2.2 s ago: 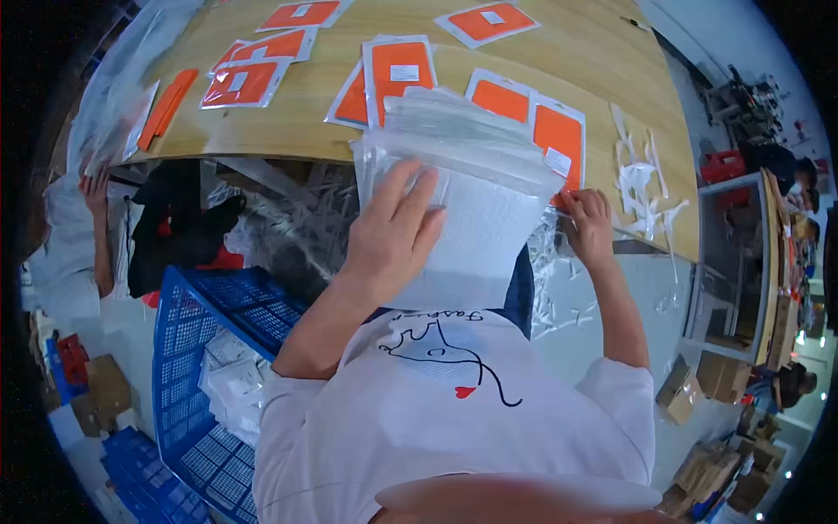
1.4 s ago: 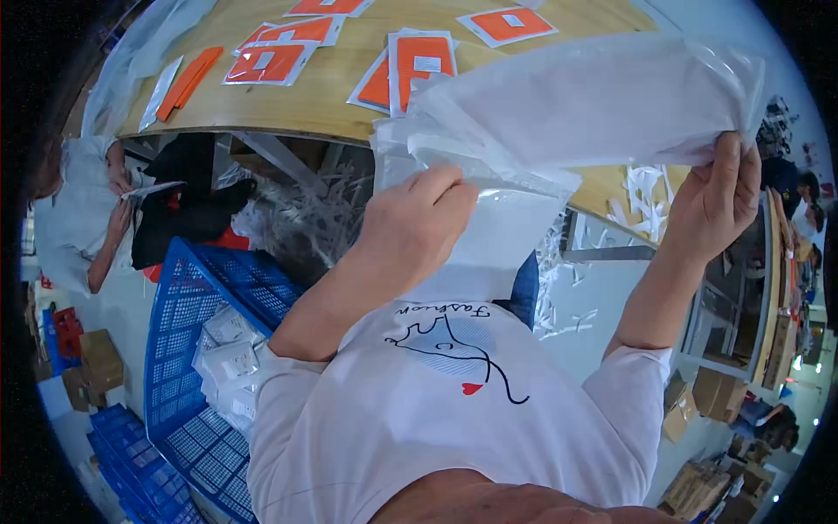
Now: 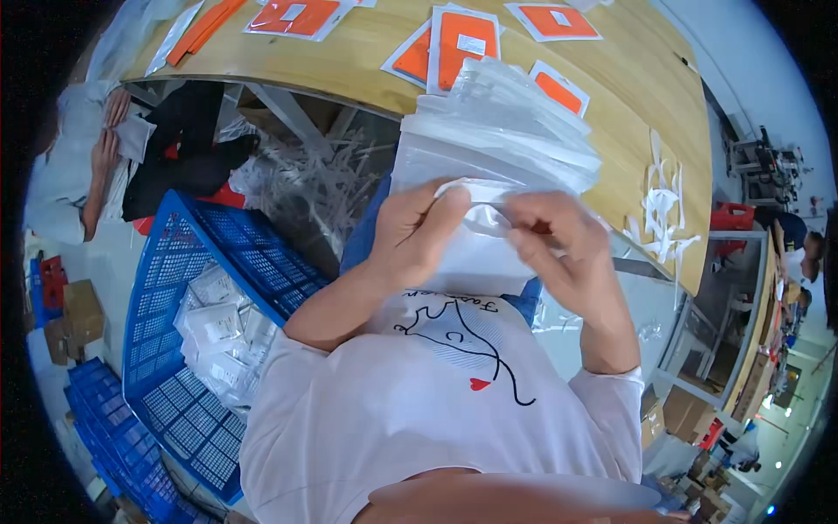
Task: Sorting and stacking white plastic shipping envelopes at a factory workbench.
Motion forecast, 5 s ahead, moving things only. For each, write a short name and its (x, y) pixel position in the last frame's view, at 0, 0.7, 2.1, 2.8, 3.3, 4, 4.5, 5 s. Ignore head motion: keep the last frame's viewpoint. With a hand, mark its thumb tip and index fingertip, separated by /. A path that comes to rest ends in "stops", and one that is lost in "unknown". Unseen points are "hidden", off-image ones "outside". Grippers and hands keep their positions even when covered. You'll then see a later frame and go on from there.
white bubble mailer: (478, 246) (495, 248) (512, 239) (504, 241) (495, 250) (523, 297) (170, 357) hidden
white bubble mailer: (445, 162) (445, 162) (445, 162) (445, 162) (445, 162) (445, 162) (445, 162) (474, 209)
orange item in plastic sleeve: (559, 90) (559, 90) (559, 90) (559, 90) (559, 90) (559, 90) (557, 88) (590, 141)
left hand: (459, 193)/(470, 210) (486, 190)/(486, 222) (495, 214)/(506, 192) (479, 216)/(494, 192) (448, 229)/(474, 221) (470, 283)/(493, 279) (113, 373)/(97, 357) (410, 233)/(387, 184)
right hand: (517, 242)/(513, 214) (540, 245)/(536, 220) (527, 238)/(531, 213) (587, 248)/(602, 212) (574, 257)/(574, 258) (579, 210)/(607, 157) (562, 128)/(563, 104) (567, 196)/(570, 168)

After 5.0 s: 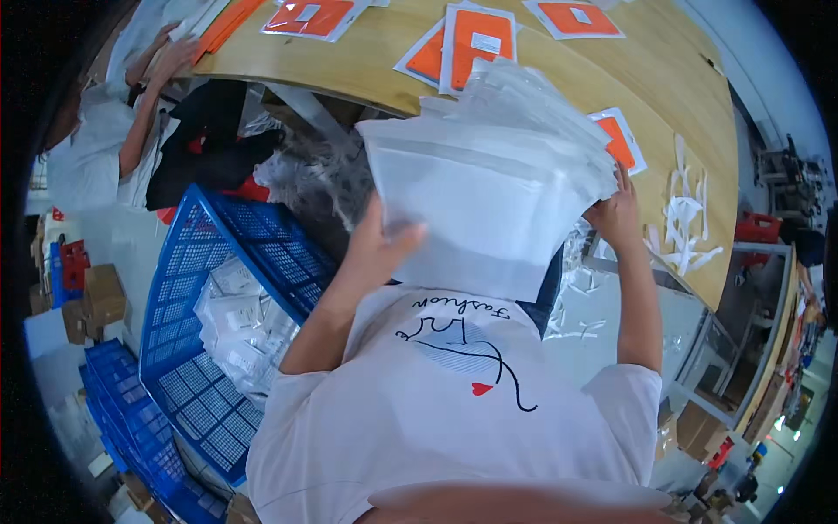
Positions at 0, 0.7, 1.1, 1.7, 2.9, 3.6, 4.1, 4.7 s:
white bubble mailer: (465, 216) (551, 220) (538, 229) (543, 289) (506, 273) (501, 256) (512, 245) (531, 246)
orange item in plastic sleeve: (613, 144) (625, 183) (750, 226) (634, 177) (547, 249) hidden hidden hidden
left hand: (421, 234)/(401, 184) (477, 191)/(504, 165) (488, 184)/(505, 168) (480, 238)/(496, 226) (492, 206)/(537, 193) (491, 199)/(511, 205) (513, 206)/(515, 215) (507, 211)/(511, 195)
right hand: (588, 200)/(592, 172) (596, 214)/(596, 192) (769, 262)/(775, 252) (675, 226)/(696, 195) (610, 292)/(616, 277) (525, 277)/(528, 233) (519, 258)/(518, 219) (665, 201)/(664, 193)

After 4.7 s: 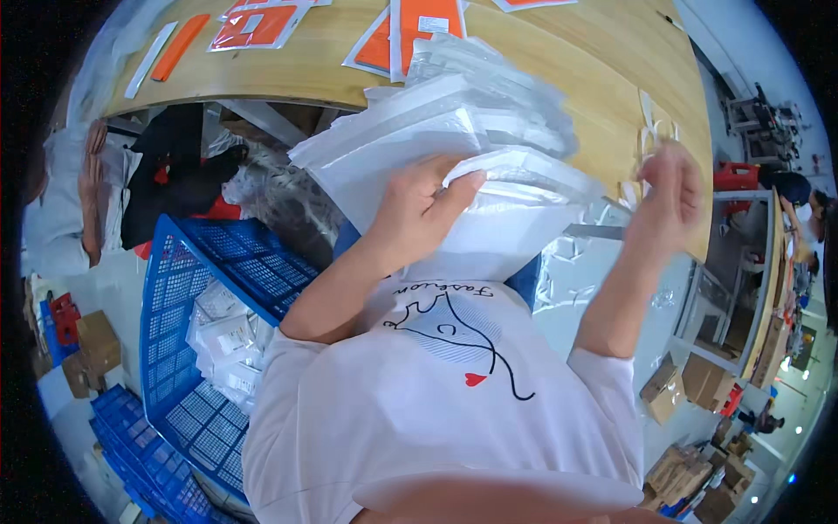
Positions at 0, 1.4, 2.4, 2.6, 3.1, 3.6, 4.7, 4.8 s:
white bubble mailer: (498, 223) (503, 227) (493, 241) (495, 236) (490, 303) (213, 386) hidden hidden
white bubble mailer: (373, 157) (373, 157) (373, 157) (373, 157) (408, 166) (472, 188) (498, 195) (482, 188)
stack of white bubble mailers: (478, 102) (478, 102) (478, 102) (478, 102) (493, 119) (436, 108) (472, 112) (472, 112)
left hand: (473, 190)/(475, 173) (474, 194)/(478, 175) (455, 220)/(473, 200) (451, 214)/(471, 195) (407, 293)/(432, 280) (177, 345)/(164, 321) (485, 192)/(496, 181) (483, 193)/(494, 182)
right hand: (636, 158)/(633, 151) (644, 218)/(674, 206) (579, 234)/(579, 230) (578, 228)/(572, 220) (503, 191)/(545, 111) (519, 219)/(574, 178) (443, 31)/(436, 3) (435, 36)/(436, 0)

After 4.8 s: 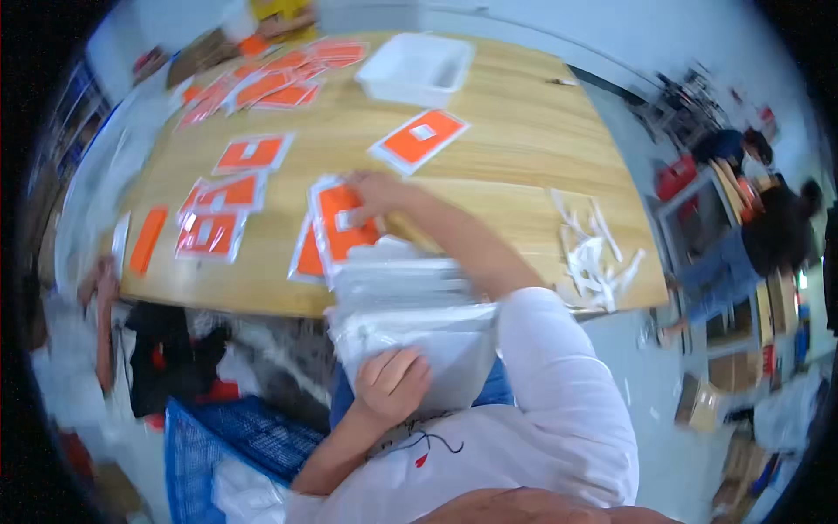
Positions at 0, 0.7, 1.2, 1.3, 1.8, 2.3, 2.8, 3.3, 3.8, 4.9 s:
white bubble mailer: (432, 354) (424, 361) (456, 386) (451, 398) (419, 427) (415, 421) (419, 398) (437, 406) (446, 389) (448, 401)
orange item in plastic sleeve: (346, 220) (579, 197) (498, 316) (485, 341) (416, 434) (426, 443) hidden hidden hidden hidden
white adhesive backing strip: hidden hidden hidden hidden hidden hidden hidden (390, 394) (620, 257) hidden
left hand: (425, 372)/(429, 364) (406, 363)/(404, 344) (423, 390)/(431, 382) (421, 403)/(427, 396) (384, 400)/(396, 387) (388, 406)/(414, 388) (384, 379)/(407, 366) (410, 398)/(408, 380) (396, 397)/(397, 381) (400, 407)/(406, 387)
right hand: (356, 220)/(347, 180) (633, 199)/(628, 180) (612, 277)/(617, 232) (596, 289)/(595, 242) (477, 429)/(454, 399) (489, 426)/(475, 400) (427, 427)/(417, 402) (411, 399)/(399, 383) (612, 309)/(611, 295) (543, 332)/(530, 327)

